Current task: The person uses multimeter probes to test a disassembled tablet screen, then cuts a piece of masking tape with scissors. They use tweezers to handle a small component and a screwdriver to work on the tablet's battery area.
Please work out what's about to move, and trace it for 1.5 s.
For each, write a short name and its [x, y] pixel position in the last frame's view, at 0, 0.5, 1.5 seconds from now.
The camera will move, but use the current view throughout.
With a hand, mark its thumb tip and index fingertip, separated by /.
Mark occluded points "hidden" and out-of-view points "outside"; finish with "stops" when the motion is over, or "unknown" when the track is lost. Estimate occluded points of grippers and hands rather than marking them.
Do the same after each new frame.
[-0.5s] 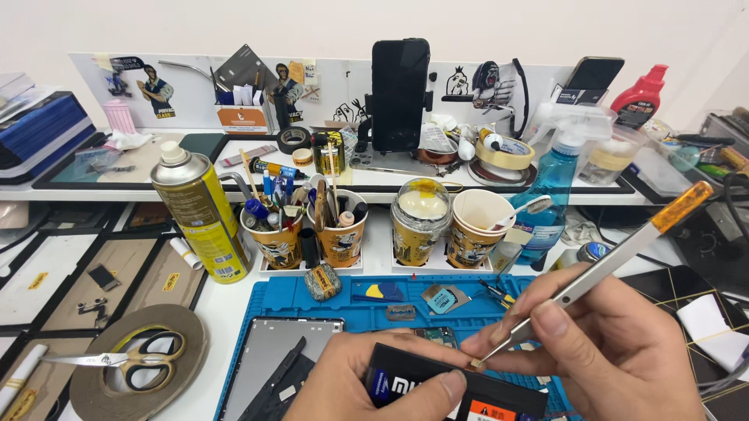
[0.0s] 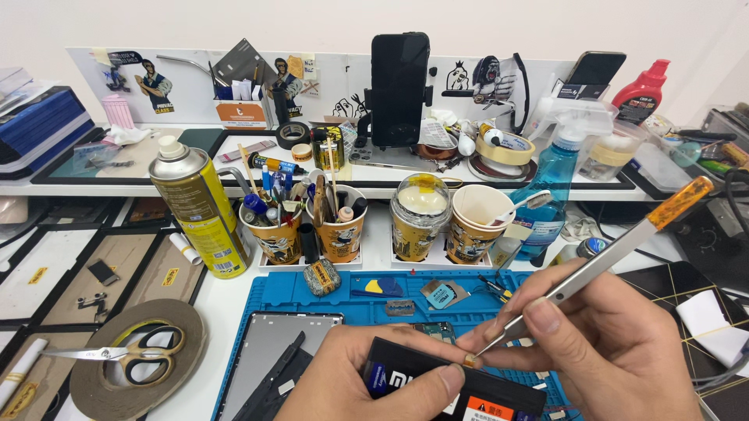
black tablet battery: [451, 392] [449, 405] [435, 406]
left hand: [461, 375]/[477, 367] [466, 374]/[474, 381] [458, 355]/[454, 366]
right hand: [532, 309]/[512, 313] [522, 322]/[505, 322] [540, 282]/[521, 288]

